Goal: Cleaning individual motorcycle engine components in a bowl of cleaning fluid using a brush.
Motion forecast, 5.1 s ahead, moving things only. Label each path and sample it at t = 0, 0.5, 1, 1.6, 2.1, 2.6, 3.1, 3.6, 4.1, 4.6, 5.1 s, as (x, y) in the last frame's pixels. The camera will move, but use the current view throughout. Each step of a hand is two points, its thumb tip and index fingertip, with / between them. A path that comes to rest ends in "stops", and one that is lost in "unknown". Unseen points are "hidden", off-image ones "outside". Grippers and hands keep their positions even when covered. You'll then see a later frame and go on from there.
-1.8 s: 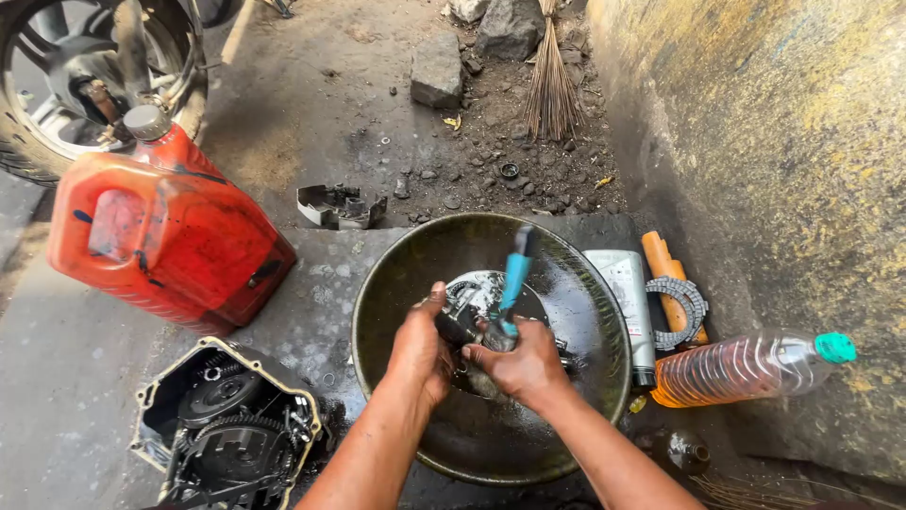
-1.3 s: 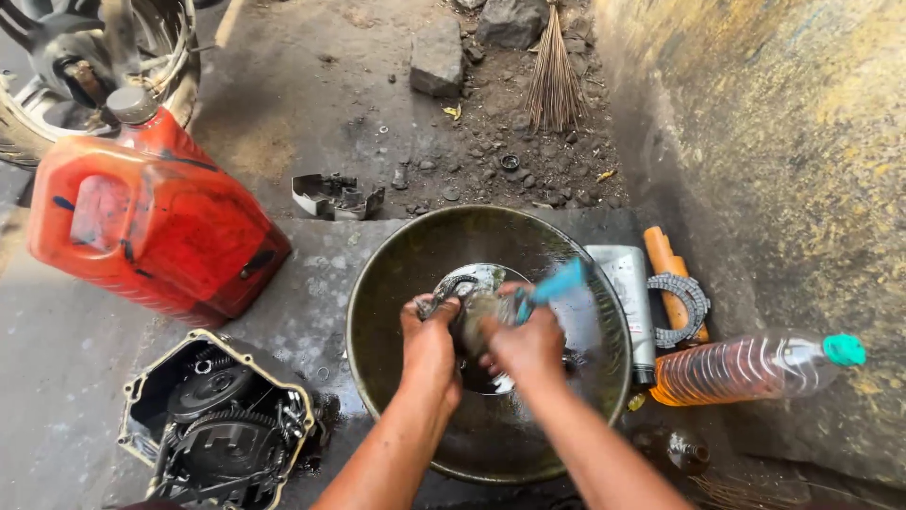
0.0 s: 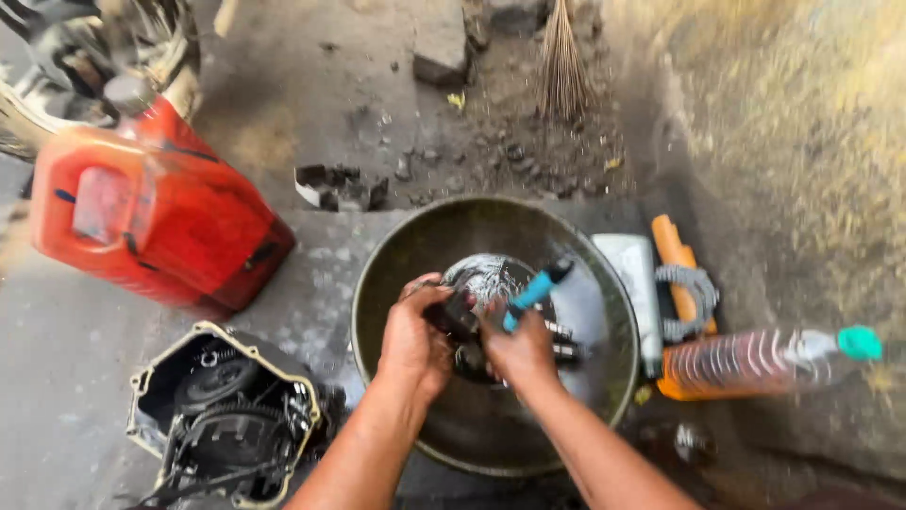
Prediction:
blue-handled cleaning brush: (512, 309) (498, 322) (525, 309) (533, 306) (530, 304) (524, 311) (495, 321) (517, 316) (488, 336) (505, 357) (490, 318)
metal gear shift drum with forks: (453, 317) (445, 316) (440, 321) (455, 331) (436, 311) (439, 298) (431, 304) (436, 313) (437, 312) (429, 296) (453, 325)
left hand: (442, 291)/(436, 273) (433, 288)/(447, 291) (415, 271)/(426, 289) (439, 297)/(447, 301) (404, 280)/(429, 291) (409, 272)/(431, 278) (411, 282)/(444, 282) (410, 286)/(439, 291) (423, 290)/(455, 298) (452, 306)/(431, 285) (476, 355)/(465, 307)
right hand: (484, 320)/(497, 321) (461, 344)/(466, 324) (473, 326)/(484, 321) (493, 312)/(495, 313) (468, 308)/(473, 308) (467, 313)/(492, 302) (502, 308)/(513, 307) (469, 332)/(484, 315) (456, 338)/(461, 316) (497, 364)/(499, 333) (468, 338)/(474, 313)

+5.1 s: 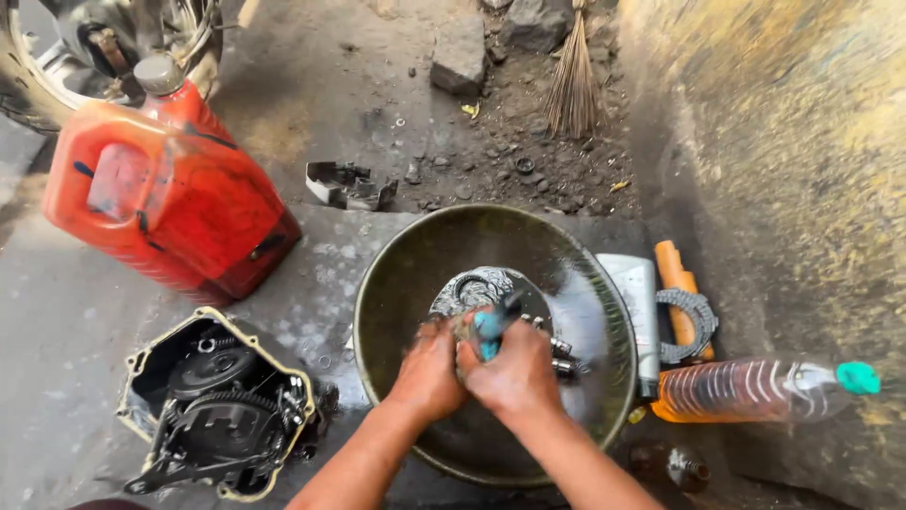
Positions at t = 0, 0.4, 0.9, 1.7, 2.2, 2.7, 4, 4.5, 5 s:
blue-handled cleaning brush: (488, 327) (513, 317) (509, 360) (509, 326) (521, 307) (506, 305) (503, 327) (527, 320) (531, 319)
metal gear shift drum with forks: (450, 331) (462, 347) (458, 328) (442, 334) (457, 344) (448, 349) (435, 342) (411, 316) (432, 342)
left hand: (471, 363)/(463, 314) (467, 355)/(467, 331) (462, 342)/(454, 307) (459, 345)/(456, 324) (440, 361)/(456, 322) (425, 358)/(444, 336) (443, 366)/(447, 318) (438, 322)/(420, 303) (442, 327)/(426, 309)
right hand: (465, 345)/(472, 321) (474, 333)/(485, 310) (506, 359)/(493, 352) (470, 346)/(474, 333) (487, 322)/(492, 320) (476, 315)/(480, 323) (454, 346)/(482, 340) (488, 333)/(495, 331) (495, 353)/(497, 332)

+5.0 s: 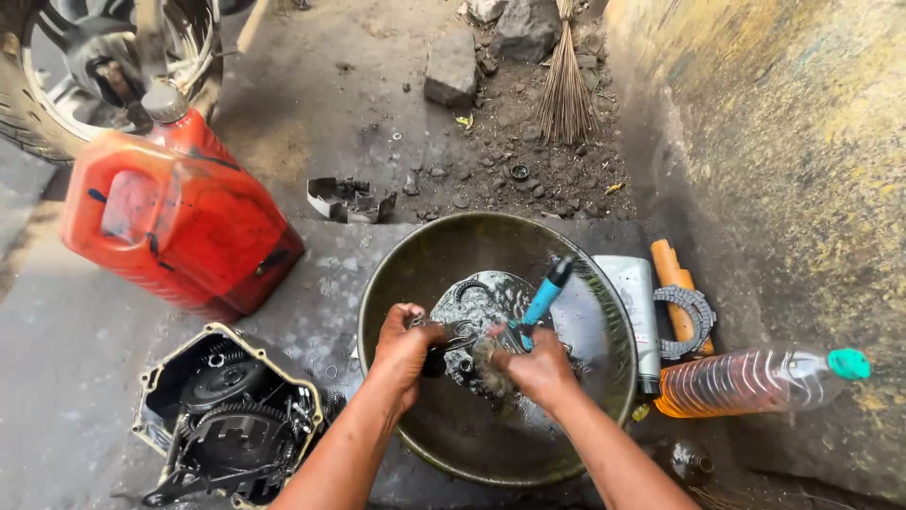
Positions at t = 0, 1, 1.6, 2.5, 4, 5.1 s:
blue-handled cleaning brush: (528, 320) (507, 363) (520, 336) (502, 330) (522, 327) (485, 318)
metal gear shift drum with forks: (433, 346) (430, 339) (454, 339) (450, 346) (450, 358) (423, 351)
left hand: (442, 331)/(426, 314) (436, 323)/(440, 295) (463, 337)/(457, 320) (462, 343)/(456, 319) (449, 328)/(458, 333) (419, 310)/(440, 318)
right hand: (494, 354)/(496, 334) (495, 376)/(510, 370) (468, 350)/(478, 330) (466, 340)/(474, 325) (480, 322)/(474, 324) (460, 329)/(468, 304)

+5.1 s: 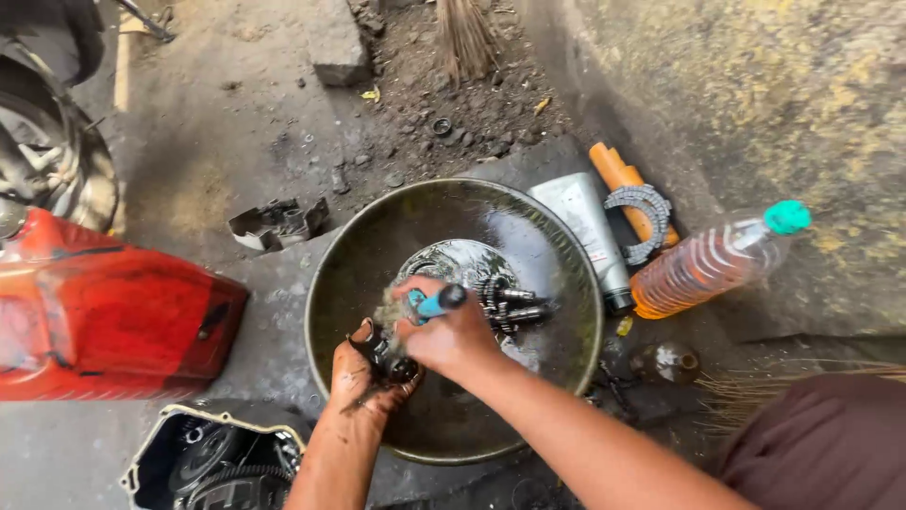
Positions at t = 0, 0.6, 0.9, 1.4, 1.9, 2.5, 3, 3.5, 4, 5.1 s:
blue-handled cleaning brush: (422, 305) (452, 350) (451, 303) (465, 282) (465, 321) (463, 313) (451, 320) (465, 302) (450, 314) (437, 308)
metal gear shift drum with forks: (385, 354) (380, 342) (385, 344) (413, 361) (380, 342) (392, 359) (380, 362) (391, 365) (383, 361) (395, 364)
left hand: (366, 316)/(391, 315) (344, 290)/(389, 310) (355, 311)/(388, 315) (345, 305)/(408, 315) (354, 330)/(364, 312) (375, 328)/(390, 331) (370, 333)/(397, 335) (377, 338)/(375, 335) (375, 335)/(364, 328) (375, 341)/(380, 332)
right hand: (399, 326)/(399, 298) (461, 374)/(443, 340) (416, 316)/(423, 305) (433, 299)/(433, 283) (463, 306)/(455, 304) (423, 323)/(419, 322) (408, 338)/(413, 326) (435, 329)/(426, 332) (416, 332)/(410, 325) (404, 328)/(401, 313)

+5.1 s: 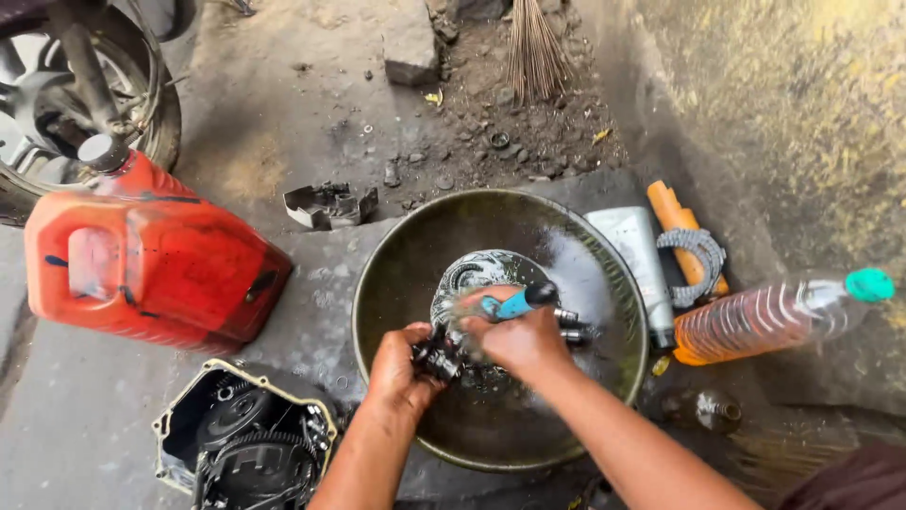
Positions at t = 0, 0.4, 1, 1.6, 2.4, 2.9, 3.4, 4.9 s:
blue-handled cleaning brush: (498, 309) (477, 348) (536, 302) (522, 320) (501, 330) (515, 331) (493, 301) (459, 382)
metal gear shift drum with forks: (439, 357) (454, 362) (456, 352) (456, 363) (430, 352) (441, 348) (440, 360) (406, 279)
small grimy brownish bottle: (702, 408) (702, 408) (702, 408) (702, 408) (702, 408) (702, 408) (702, 408) (695, 360)
left hand: (424, 330)/(429, 323) (441, 332)/(442, 325) (451, 322)/(442, 316) (441, 323)/(454, 322) (426, 330)/(422, 314) (406, 318)/(439, 309) (431, 323)/(459, 322) (366, 254)/(413, 252)
right hand: (462, 322)/(461, 307) (472, 338)/(462, 312) (497, 312)/(486, 308) (502, 325)/(511, 318) (452, 344)/(456, 341) (501, 326)/(519, 347) (466, 328)/(475, 328) (736, 339)/(743, 301)

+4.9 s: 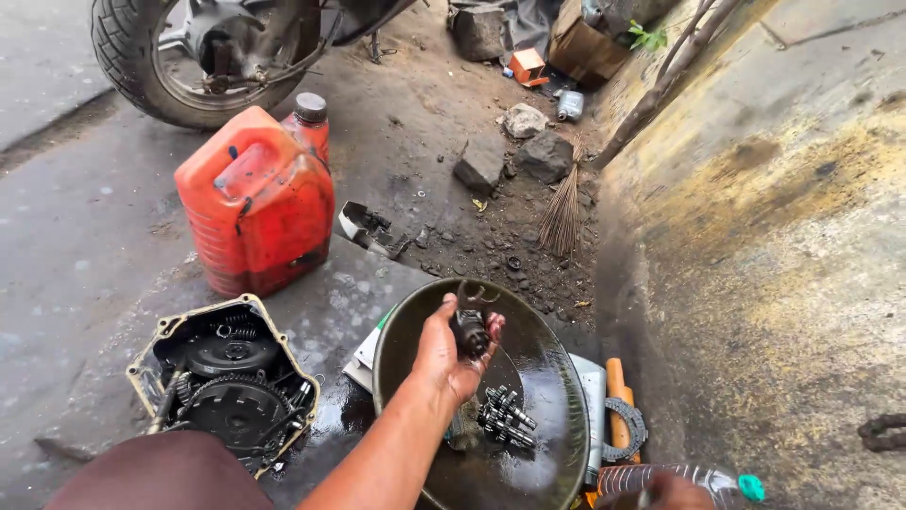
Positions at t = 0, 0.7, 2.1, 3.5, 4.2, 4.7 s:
metal gear shift drum with forks: (470, 327) (487, 355) (500, 381) (486, 384) (518, 357) (524, 349)
small grimy brownish bottle: (623, 503) outside outside outside outside outside
left hand: (452, 294)/(487, 312) (486, 316)/(518, 344) (492, 398)/(516, 384) (494, 342)/(510, 376) (523, 397)/(524, 348) (540, 377)/(526, 336)
right hand: (647, 506)/(659, 478) outside (569, 504)/(544, 452) (550, 499)/(528, 447) (566, 486)/(541, 440) (572, 482)/(544, 434)

